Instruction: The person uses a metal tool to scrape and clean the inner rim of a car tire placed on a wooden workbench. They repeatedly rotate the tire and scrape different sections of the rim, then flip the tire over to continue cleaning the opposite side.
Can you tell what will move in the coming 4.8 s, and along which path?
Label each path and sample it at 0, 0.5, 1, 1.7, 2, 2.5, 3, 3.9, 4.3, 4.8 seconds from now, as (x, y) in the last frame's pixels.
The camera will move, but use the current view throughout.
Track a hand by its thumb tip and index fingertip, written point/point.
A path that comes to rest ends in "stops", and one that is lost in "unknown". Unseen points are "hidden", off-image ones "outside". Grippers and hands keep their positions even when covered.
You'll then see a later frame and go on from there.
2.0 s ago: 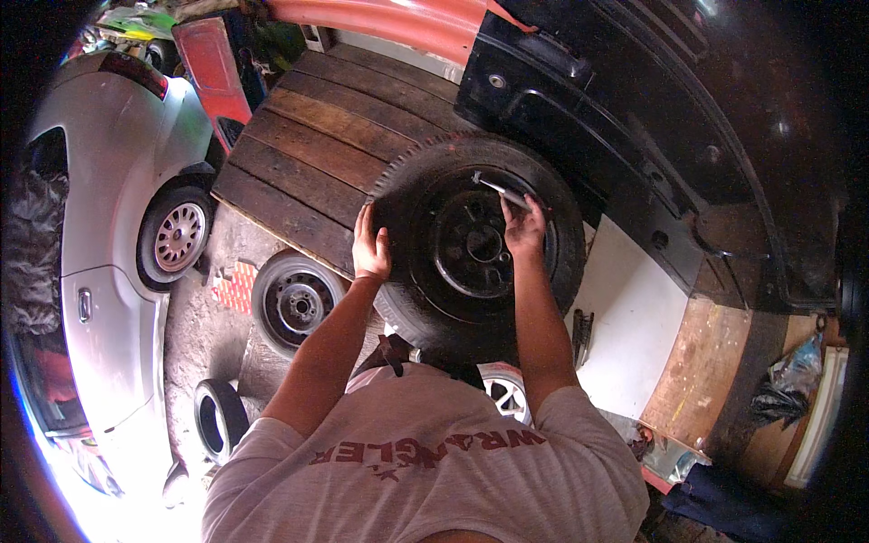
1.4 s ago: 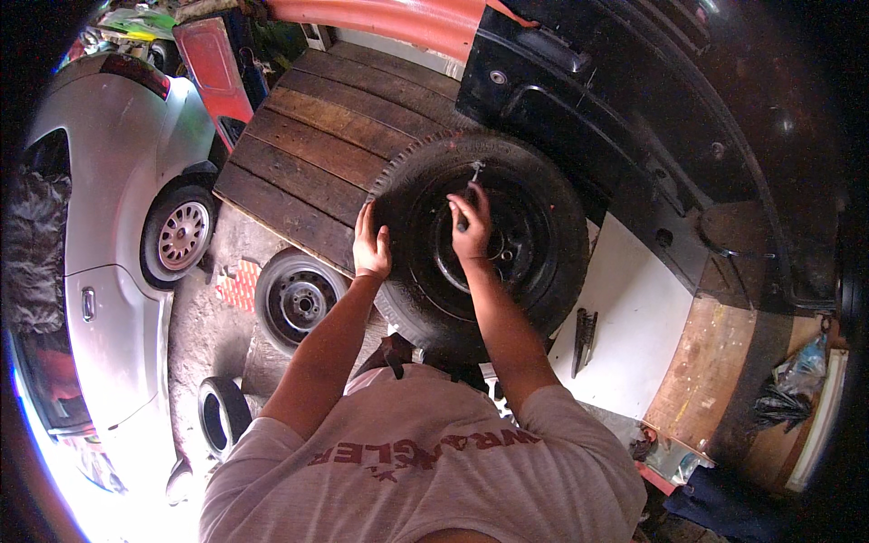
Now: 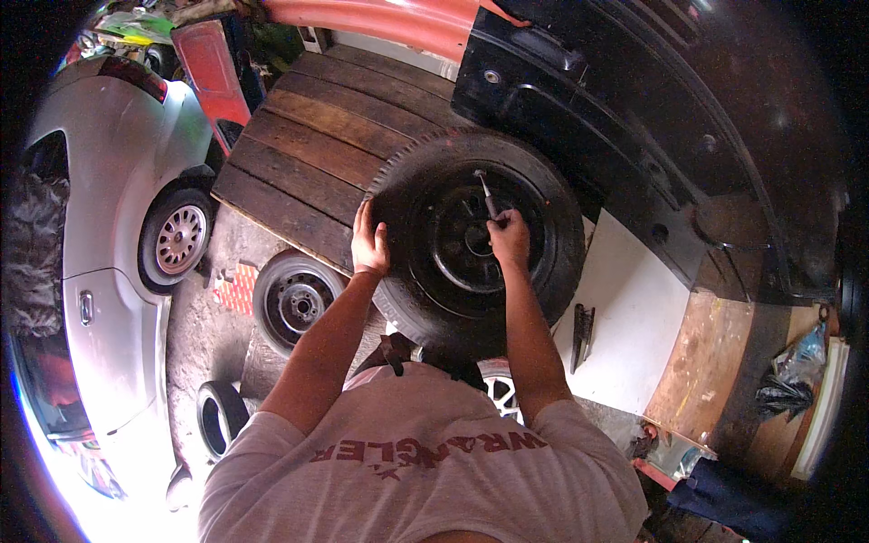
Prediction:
small wire brush with dark handle: (490, 202) (470, 189) (455, 198) (447, 208) (451, 229) (441, 233) (442, 239) (462, 232) (462, 205) (467, 206)
right hand: (492, 222)/(502, 214) (463, 211)/(475, 195) (453, 221)/(460, 201) (450, 228)/(452, 207) (460, 248)/(460, 225) (456, 259)/(453, 234) (456, 262)/(452, 239) (484, 255)/(474, 235) (474, 214)/(468, 201) (481, 220)/(470, 207)

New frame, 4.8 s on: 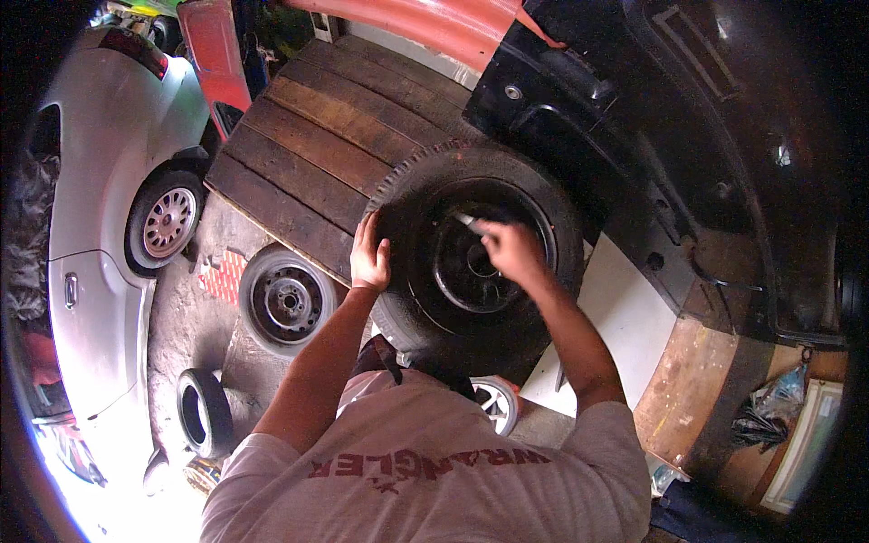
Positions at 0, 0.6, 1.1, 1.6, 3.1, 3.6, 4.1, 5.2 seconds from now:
small wire brush with dark handle: (474, 224) (484, 221) (470, 220) (471, 219) (457, 237) (442, 262) (442, 280) (444, 253)
right hand: (487, 240)/(477, 225) (488, 236)/(483, 217) (474, 225)/(472, 219) (476, 222)/(473, 215) (469, 251)/(462, 238) (454, 275)/(441, 261) (454, 292)/(439, 276) (451, 268)/(452, 248)

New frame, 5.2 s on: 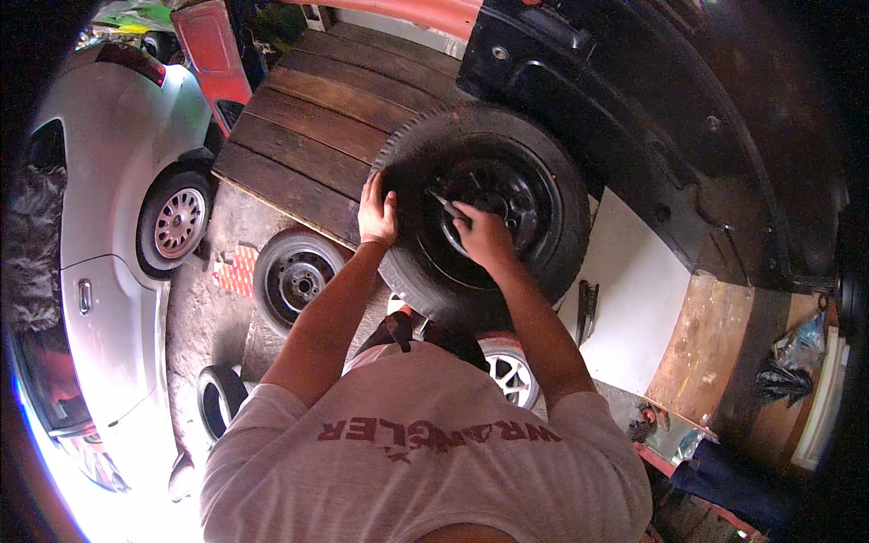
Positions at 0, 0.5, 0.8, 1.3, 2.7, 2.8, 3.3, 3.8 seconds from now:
small wire brush with dark handle: (449, 208) (465, 258) (463, 260) (460, 261) (474, 276) (467, 270) (459, 275) (439, 262)
left hand: (392, 192)/(379, 171) (394, 190)/(381, 170) (394, 192)/(380, 171) (393, 192)/(379, 171) (375, 232)/(373, 207) (375, 230)/(374, 207) (374, 227)/(374, 204) (370, 216)/(372, 201)
right hand: (457, 222)/(457, 203) (475, 278)/(460, 255) (470, 272)/(465, 254) (468, 276)/(464, 254) (483, 294)/(482, 276) (478, 293)/(477, 274) (473, 295)/(472, 278) (447, 277)/(448, 259)

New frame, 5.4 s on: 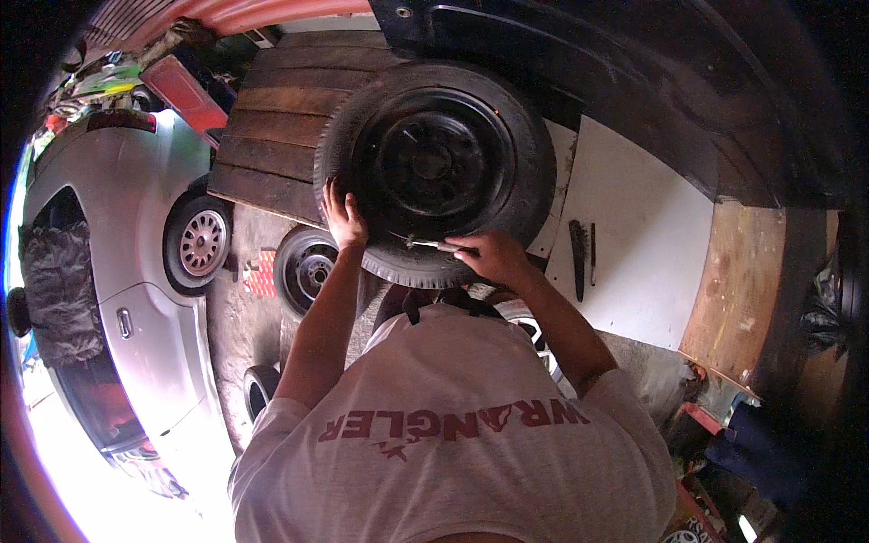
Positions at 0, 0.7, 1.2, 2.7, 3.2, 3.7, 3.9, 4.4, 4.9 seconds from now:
small wire brush with dark handle: (441, 246) (478, 225) (482, 224) (435, 230) (430, 222) (467, 228) (433, 226) (456, 229) (458, 231)
right hand: (462, 254)/(454, 237) (490, 235)/(486, 219) (495, 235)/(490, 219) (445, 241)/(438, 224) (441, 236)/(437, 219) (482, 241)/(477, 224) (443, 237)/(437, 220) (468, 243)/(464, 225) (471, 244)/(462, 228)

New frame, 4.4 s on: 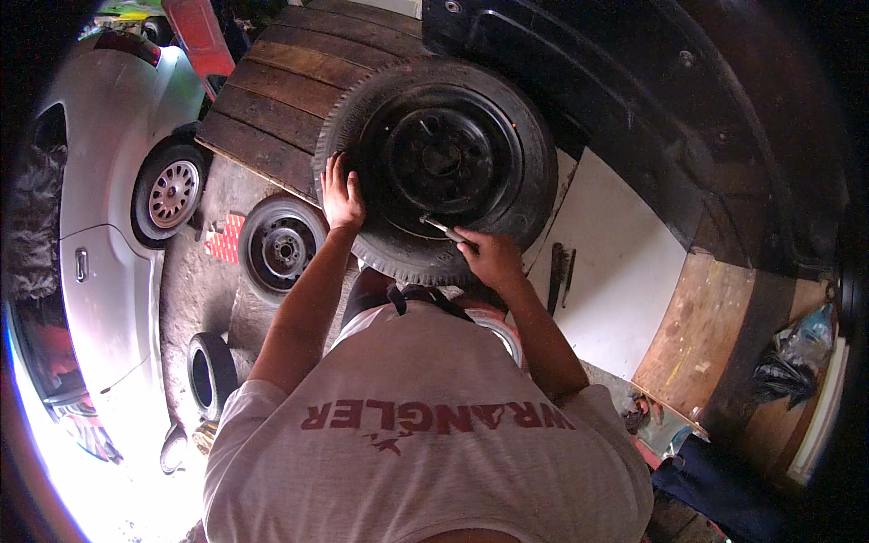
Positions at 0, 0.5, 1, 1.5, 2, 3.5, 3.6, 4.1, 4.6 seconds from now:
small wire brush with dark handle: (449, 232) (450, 235) (434, 229) (421, 224) (417, 227) (413, 208) (409, 206) (407, 204) (398, 187)
left hand: (353, 172)/(341, 153) (354, 172)/(341, 152) (350, 171)/(340, 152) (333, 157)/(326, 139) (349, 148)/(338, 129) stops
right hand: (459, 248)/(458, 230) (461, 250)/(455, 232) (442, 244)/(439, 227) (427, 241)/(425, 221) (423, 242)/(422, 224) (427, 233)/(417, 209) (422, 230)/(416, 206) (416, 222)/(411, 203) (406, 211)/(403, 191)

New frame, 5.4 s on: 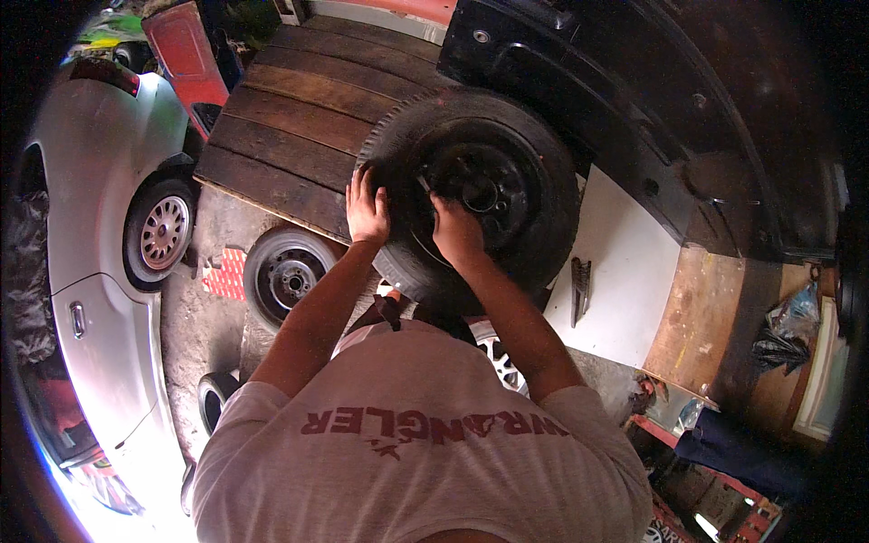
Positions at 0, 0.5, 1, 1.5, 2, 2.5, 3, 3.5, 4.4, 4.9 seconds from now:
small wire brush with dark handle: (429, 193) (428, 192) (439, 169) (436, 183) (442, 169) (443, 163) (453, 150) (448, 171) (428, 205) (425, 203)
left hand: (382, 188)/(370, 168) (381, 187)/(368, 167) (373, 170)/(361, 153) (378, 160)/(361, 144) stops
right hand: (441, 217)/(435, 195) (435, 215)/(432, 194) (444, 188)/(444, 169) (447, 195)/(444, 178) (447, 181)/(447, 166) (448, 182)/(444, 165) (456, 161)/(457, 148) (452, 179)/(453, 167) (441, 229)/(431, 209) (438, 225)/(425, 205)

